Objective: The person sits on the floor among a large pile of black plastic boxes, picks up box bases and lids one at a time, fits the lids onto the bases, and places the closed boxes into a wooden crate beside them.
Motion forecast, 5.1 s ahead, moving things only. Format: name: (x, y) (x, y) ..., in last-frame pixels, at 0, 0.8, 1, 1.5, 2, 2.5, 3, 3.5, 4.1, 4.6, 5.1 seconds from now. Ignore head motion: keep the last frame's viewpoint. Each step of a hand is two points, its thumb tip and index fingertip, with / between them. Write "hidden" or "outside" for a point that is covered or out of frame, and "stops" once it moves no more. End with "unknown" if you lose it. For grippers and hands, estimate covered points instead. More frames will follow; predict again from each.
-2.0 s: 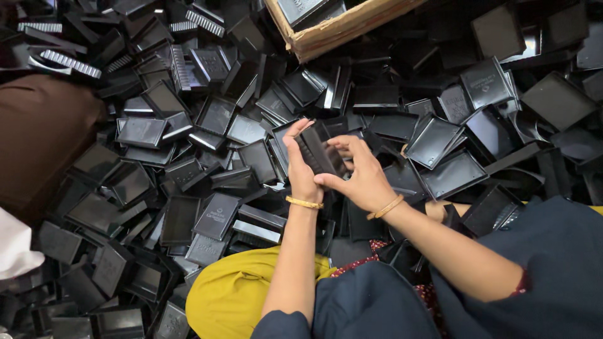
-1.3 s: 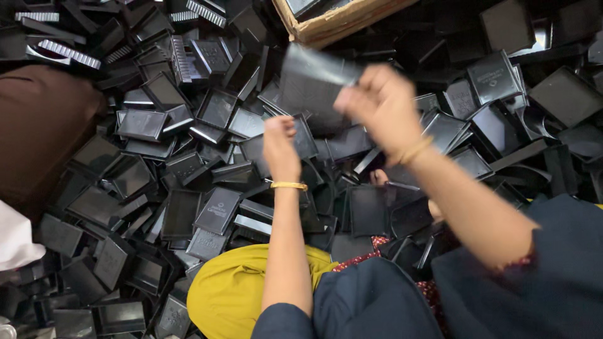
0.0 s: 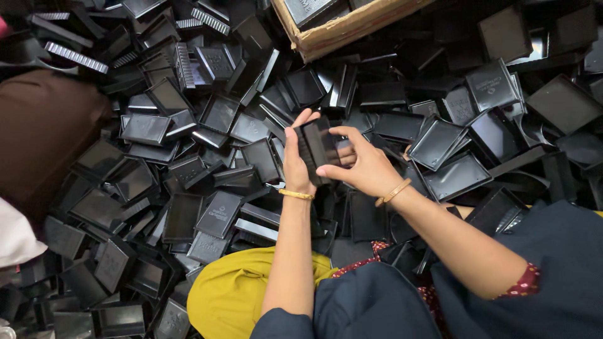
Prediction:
black plastic box base: (307, 153) (314, 163) (350, 23) hidden hidden hidden hidden hidden hidden hidden hidden
black plastic box lid: (322, 147) (316, 153) (350, 17) hidden hidden hidden hidden hidden hidden hidden hidden
black plastic box base: hidden hidden (331, 122) (335, 132) (331, 167) (332, 156) (332, 176) hidden hidden hidden hidden
black plastic box lid: hidden hidden hidden (392, 130) (343, 134) (340, 146) (335, 167) hidden hidden hidden hidden
black plastic box base: hidden hidden hidden hidden hidden hidden hidden hidden (265, 140) (294, 149) (312, 170)
black plastic box lid: hidden hidden hidden hidden hidden hidden hidden hidden hidden (342, 156) (321, 162)
left hand: (285, 130)/(307, 111) (278, 134)/(291, 138) (323, 122)/(313, 107) (324, 136)/(317, 108) (313, 137)/(331, 127) (306, 136)/(326, 124) (295, 139)/(304, 152) (244, 133)/(237, 113) (288, 167)/(274, 148) (269, 149)/(260, 124) (293, 140)/(307, 119)
right hand: (322, 174)/(332, 131) (327, 179)/(336, 158) (381, 29)/(366, 33) (401, 153)/(390, 126) (364, 155)/(362, 124) (340, 172)/(346, 138) (341, 191)/(344, 172) (414, 16)/(384, 22) (344, 173)/(329, 144) (348, 177)/(346, 133) (329, 176)/(327, 145)

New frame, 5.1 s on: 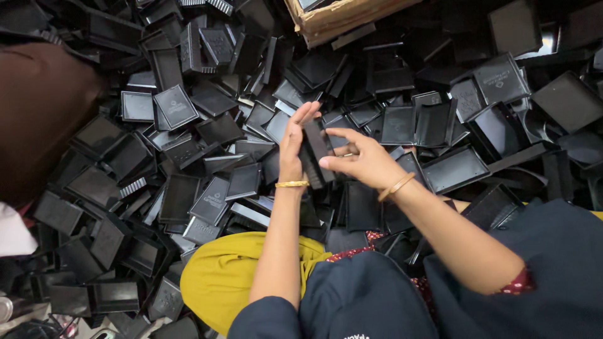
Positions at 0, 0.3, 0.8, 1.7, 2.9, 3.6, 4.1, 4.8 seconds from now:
black plastic box base: (311, 158) (315, 160) (326, 165) hidden hidden hidden hidden hidden
black plastic box lid: (320, 151) (324, 151) (332, 160) hidden hidden hidden hidden hidden
black plastic box base: hidden hidden hidden (228, 145) (313, 152) (315, 170) hidden hidden
black plastic box lid: hidden hidden hidden hidden (323, 144) (317, 155) hidden hidden
black plastic box base: hidden hidden hidden hidden hidden hidden (264, 181) (250, 162)
left hand: (293, 126)/(309, 107) (298, 126)/(318, 109) (306, 126)/(325, 141) (229, 154)/(225, 138) (282, 131)/(309, 117) (277, 132)/(282, 143) (271, 174)/(267, 169) (204, 158)/(232, 126)
right hand: (328, 165)/(328, 134) (327, 171)/(327, 135) (339, 165)/(328, 163) (362, 108)/(355, 89) (325, 178)/(332, 144) (334, 172)/(339, 153) (303, 211)/(283, 179) (330, 201)/(313, 187)

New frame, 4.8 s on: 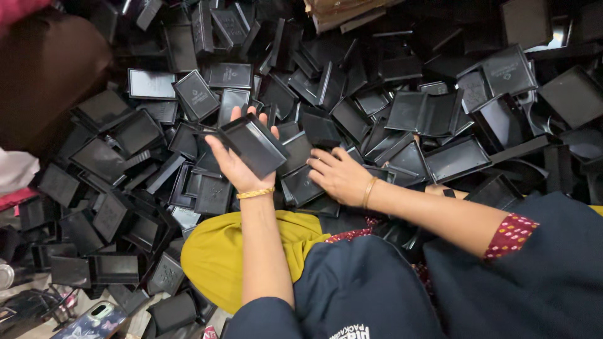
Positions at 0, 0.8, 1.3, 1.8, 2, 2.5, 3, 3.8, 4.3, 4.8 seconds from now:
black plastic box base: (253, 146) (316, 149) (321, 167) hidden hidden hidden hidden hidden hidden hidden
black plastic box lid: (320, 132) (328, 146) (324, 155) hidden hidden hidden hidden hidden hidden hidden
black plastic box base: hidden hidden hidden (330, 111) (287, 125) (298, 143) (305, 142) (325, 149) (322, 158) hidden
black plastic box lid: hidden hidden hidden hidden hidden (350, 129) (352, 125) (337, 141) (324, 148) hidden
left hand: (207, 139)/(236, 108) (294, 129)/(314, 110) (277, 129)/(298, 143) (324, 107)/(322, 88) (274, 113)/(258, 88) (261, 126)/(283, 114) (269, 122)/(290, 111) (299, 125)/(321, 116) (284, 128)/(297, 134) (90, 145)/(99, 153)
right hand: (331, 190)/(315, 174) (325, 175)/(333, 137) (332, 178)/(343, 162) (336, 144)/(345, 98) (341, 159)/(331, 120) (349, 161)/(347, 142) (347, 144)/(342, 118) (338, 162)/(342, 129) (333, 175)/(338, 154) (333, 62)/(333, 27)

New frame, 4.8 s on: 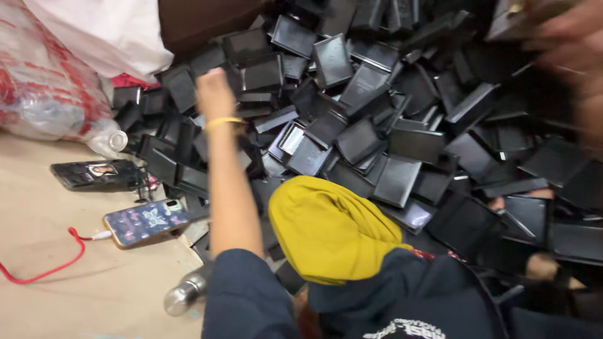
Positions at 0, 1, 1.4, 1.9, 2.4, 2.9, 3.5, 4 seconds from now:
black plastic box base: hidden (320, 77) (429, 104) (371, 144) (408, 151) (390, 159) (402, 156) (389, 187)
black plastic box lid: hidden hidden hidden hidden (552, 204) (536, 197) (422, 151) (398, 179)
left hand: (214, 63)/(215, 73) (339, 96)/(325, 80) (440, 128)/(433, 106) (359, 135)/(367, 114) (388, 144)/(395, 118) (367, 133)/(401, 120) (376, 132)/(400, 115) (373, 137)/(365, 156)
right hand: (505, 75)/(528, 37) (380, 113)/(366, 97) (482, 146)/(462, 103) (517, 204)/(517, 170) (488, 199)/(510, 176) (506, 206)/(548, 165) (404, 183)/(443, 151) (395, 202)/(410, 194)

